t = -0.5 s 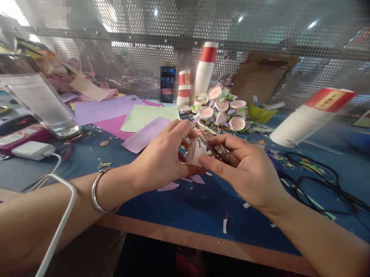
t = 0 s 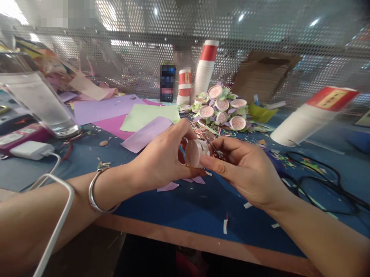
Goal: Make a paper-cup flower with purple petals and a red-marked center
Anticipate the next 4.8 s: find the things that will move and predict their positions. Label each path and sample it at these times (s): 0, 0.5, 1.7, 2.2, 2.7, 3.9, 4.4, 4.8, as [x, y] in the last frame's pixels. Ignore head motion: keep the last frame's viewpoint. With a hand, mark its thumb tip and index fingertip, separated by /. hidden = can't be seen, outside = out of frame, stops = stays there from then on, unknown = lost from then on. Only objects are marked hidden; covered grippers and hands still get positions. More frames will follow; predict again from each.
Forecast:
white paper cup base: [197, 152] [203, 147] [200, 154] [201, 151] [200, 152] [201, 154] [201, 152] [203, 146]
small dark metal snips: [216, 152] [226, 140] [217, 144] [219, 142] [217, 144] [225, 150] [225, 150] [228, 147]
left hand: [204, 171]/[191, 145] [207, 171]/[197, 138] [203, 175]/[211, 147] [204, 172]/[206, 141] [203, 169]/[211, 142] [205, 177]/[216, 159] [211, 167]/[218, 162] [209, 165]/[213, 139]
right hand: [199, 164]/[205, 156] [210, 150]/[212, 150] [205, 155]/[212, 166] [208, 151]/[217, 166] [205, 154]/[219, 168] [209, 153]/[213, 156] [210, 154]/[215, 158] [208, 153]/[214, 152]

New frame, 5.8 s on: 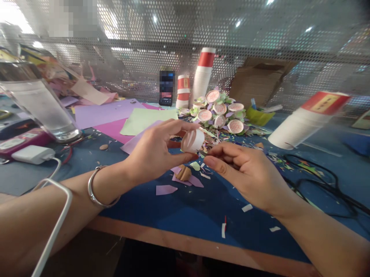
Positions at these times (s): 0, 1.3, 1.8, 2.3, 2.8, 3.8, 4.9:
white paper cup base: [193, 141] [192, 143] [194, 148] [193, 148] [190, 151] [189, 177] [194, 155]
left hand: [197, 158]/[200, 128] [195, 159]/[197, 135] [194, 162]/[204, 139] [189, 160]/[207, 141] [201, 148]/[200, 169] [205, 180]/[196, 185] [209, 161]/[201, 170]
right hand: [203, 158]/[205, 166] [202, 158]/[206, 171] [206, 155]/[211, 169] [206, 157]/[211, 174] [199, 169]/[210, 166] [199, 175]/[203, 177] [204, 166]/[207, 163]

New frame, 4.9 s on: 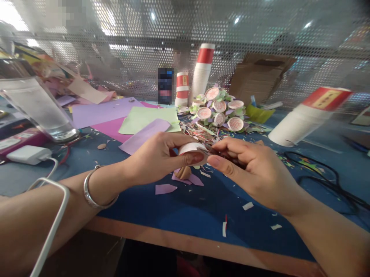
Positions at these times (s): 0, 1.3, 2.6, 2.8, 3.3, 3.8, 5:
white paper cup base: [194, 153] [191, 159] [191, 156] [191, 157] [192, 158] [197, 168] [198, 150]
small dark metal snips: [220, 154] [219, 161] [218, 158] [217, 159] [220, 158] [218, 158] [219, 142]
left hand: [210, 159]/[201, 168] [206, 168]/[193, 175] [204, 162]/[193, 170] [202, 162]/[189, 171] [202, 164]/[193, 171] [198, 182]/[197, 180] [198, 144]/[199, 151]
right hand: [204, 164]/[207, 161] [206, 168]/[208, 169] [205, 162]/[208, 169] [205, 164]/[208, 171] [208, 161]/[213, 170] [198, 168]/[204, 164] [206, 151]/[208, 156]

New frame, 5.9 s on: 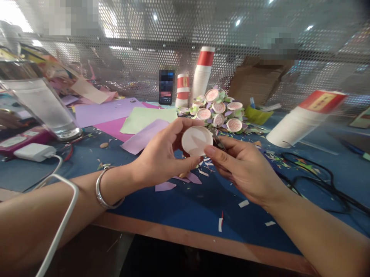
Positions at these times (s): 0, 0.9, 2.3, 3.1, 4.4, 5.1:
white paper cup base: [197, 142] [189, 138] [188, 150] [186, 146] [187, 150] [190, 155]
small dark metal snips: [219, 144] [216, 140] [212, 154] [214, 158] [214, 151] [213, 153]
left hand: [203, 162]/[203, 127] [194, 160]/[198, 128] [186, 166]/[199, 143] [190, 165]/[197, 142] [189, 172]/[197, 144] [190, 175]/[200, 149]
right hand: [204, 148]/[204, 153] [213, 140]/[211, 157] [199, 156]/[205, 167] [200, 162]/[202, 173] [204, 157]/[203, 160] [204, 158]/[205, 165]

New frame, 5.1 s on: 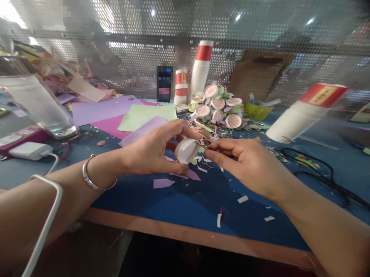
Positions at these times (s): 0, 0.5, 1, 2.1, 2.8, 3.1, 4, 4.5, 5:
small dark metal snips: [212, 148] [212, 150] [214, 143] [214, 146] [213, 145] [211, 144] [220, 142] [218, 142] [218, 139]
left hand: [188, 171]/[198, 145] [184, 178]/[197, 145] [188, 172]/[195, 140] [188, 165]/[199, 139] [188, 169]/[200, 140] [186, 170]/[196, 140] [198, 164]/[208, 140] [199, 162]/[198, 143] [200, 164]/[197, 144]
right hand: [202, 154]/[204, 161] [202, 156]/[205, 167] [205, 153]/[210, 161] [203, 147]/[205, 158] [204, 149]/[208, 163] [204, 149]/[216, 166] [201, 156]/[210, 159] [200, 154]/[209, 157] [202, 148]/[204, 150]

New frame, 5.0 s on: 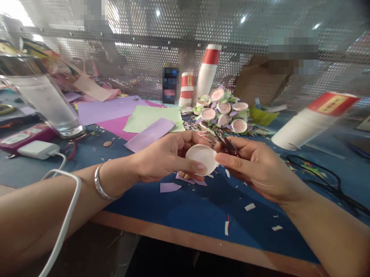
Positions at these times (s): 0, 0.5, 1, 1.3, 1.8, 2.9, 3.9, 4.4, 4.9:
white paper cup base: [201, 160] [201, 160] [202, 159] [197, 152] [190, 148] [192, 153] [200, 164] [202, 166] [197, 152]
small dark metal snips: [229, 146] [228, 147] [227, 147] [221, 145] [224, 157] [221, 157] [221, 147] [224, 145] [219, 145]
left hand: [211, 171]/[207, 151] [209, 171]/[205, 152] [217, 162]/[207, 150] [206, 154]/[203, 143] [194, 153]/[199, 146] [196, 158]/[202, 148] [212, 165]/[206, 150] [212, 163]/[207, 150] [203, 149]/[198, 142]
right hand: [213, 155]/[213, 156] [213, 159]/[212, 158] [212, 159]/[213, 156] [217, 148]/[214, 153] [208, 158]/[209, 159] [212, 161]/[215, 167] [209, 158]/[214, 164] [210, 158]/[214, 163] [211, 150]/[215, 161]

